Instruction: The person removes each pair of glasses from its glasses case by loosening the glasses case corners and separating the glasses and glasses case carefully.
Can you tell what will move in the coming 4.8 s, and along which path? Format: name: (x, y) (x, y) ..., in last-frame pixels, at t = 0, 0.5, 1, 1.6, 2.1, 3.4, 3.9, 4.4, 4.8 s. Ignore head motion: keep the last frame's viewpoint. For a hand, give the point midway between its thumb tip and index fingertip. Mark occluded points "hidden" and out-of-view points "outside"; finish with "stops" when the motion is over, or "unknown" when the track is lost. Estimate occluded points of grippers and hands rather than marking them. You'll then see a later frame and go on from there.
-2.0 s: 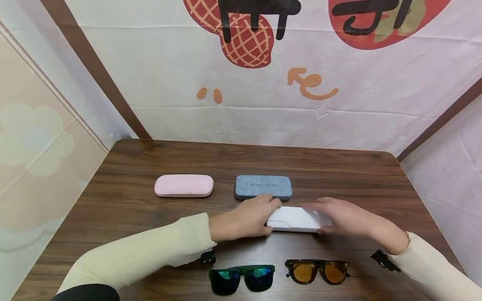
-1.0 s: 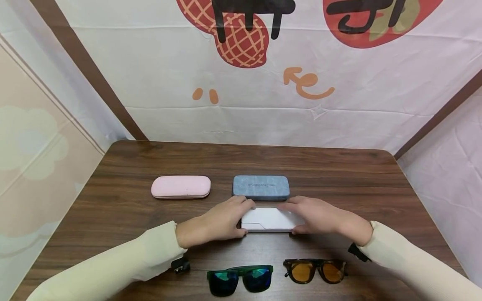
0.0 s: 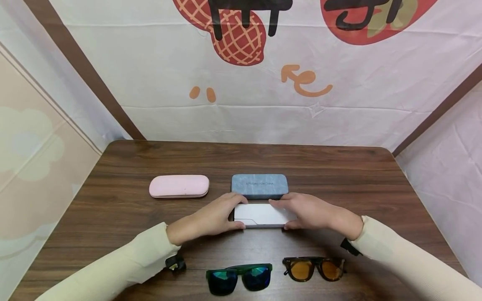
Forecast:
right hand: (267, 214) (266, 213) (271, 211) (275, 205) (276, 199) (276, 193) (265, 205) (259, 212) (258, 210)

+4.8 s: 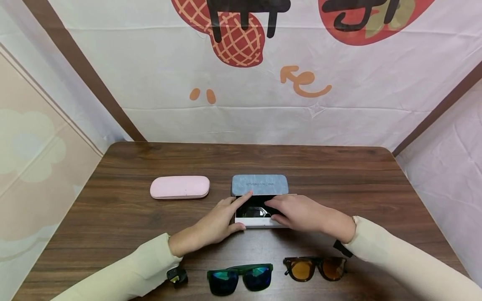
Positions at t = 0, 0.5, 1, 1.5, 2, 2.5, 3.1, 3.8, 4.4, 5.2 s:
dark brown rectangular sunglasses: (264, 212) (265, 213) (264, 213) (264, 212) (263, 211) (263, 210) (263, 209) (266, 208) (269, 208) (280, 208)
right hand: (258, 210) (260, 215) (259, 215) (258, 214) (258, 213) (258, 213) (256, 214) (259, 212) (260, 210) (271, 209)

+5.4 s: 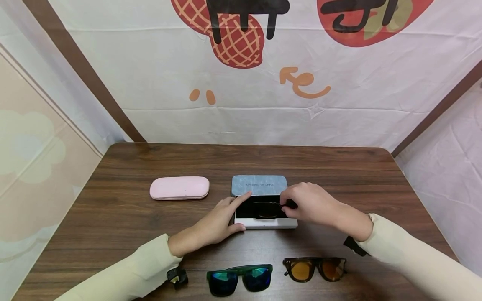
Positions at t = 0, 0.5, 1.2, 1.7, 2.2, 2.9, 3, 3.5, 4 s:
dark brown rectangular sunglasses: (282, 207) (291, 208) (315, 220) (333, 229) (355, 239) (379, 252) (382, 254) (387, 258) (388, 260)
right hand: (273, 209) (281, 209) (306, 221) (324, 229) (349, 239) (372, 249) (375, 251) (380, 256) (381, 257)

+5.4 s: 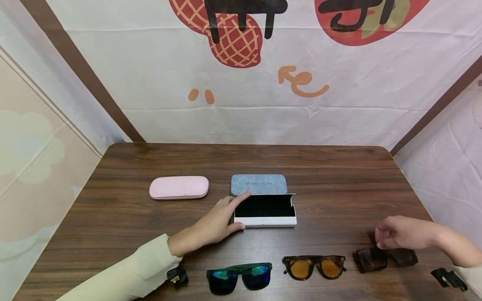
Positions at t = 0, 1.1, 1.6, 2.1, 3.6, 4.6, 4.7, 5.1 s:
dark brown rectangular sunglasses: (386, 258) (376, 263) stops
right hand: (369, 244) (335, 204) (319, 190) (304, 185) (276, 205) (274, 214) (273, 213) (269, 215)

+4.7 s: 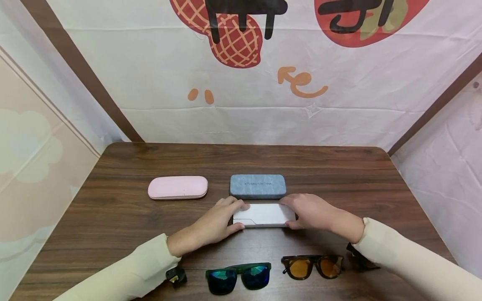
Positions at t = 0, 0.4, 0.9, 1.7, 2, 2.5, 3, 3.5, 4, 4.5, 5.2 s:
white glasses case: (264, 216) (263, 215) (264, 215) (276, 209) (284, 205) (296, 197) (307, 189) (318, 184) (325, 182) (329, 180) (328, 183)
left hand: (237, 216) (238, 216) (237, 219) (251, 213) (256, 209) (268, 201) (280, 192) (290, 187) (297, 184) (304, 183) (305, 185)
right hand: (272, 213) (268, 215) (269, 215) (284, 208) (290, 205) (300, 197) (310, 190) (320, 186) (326, 182) (331, 181) (332, 184)

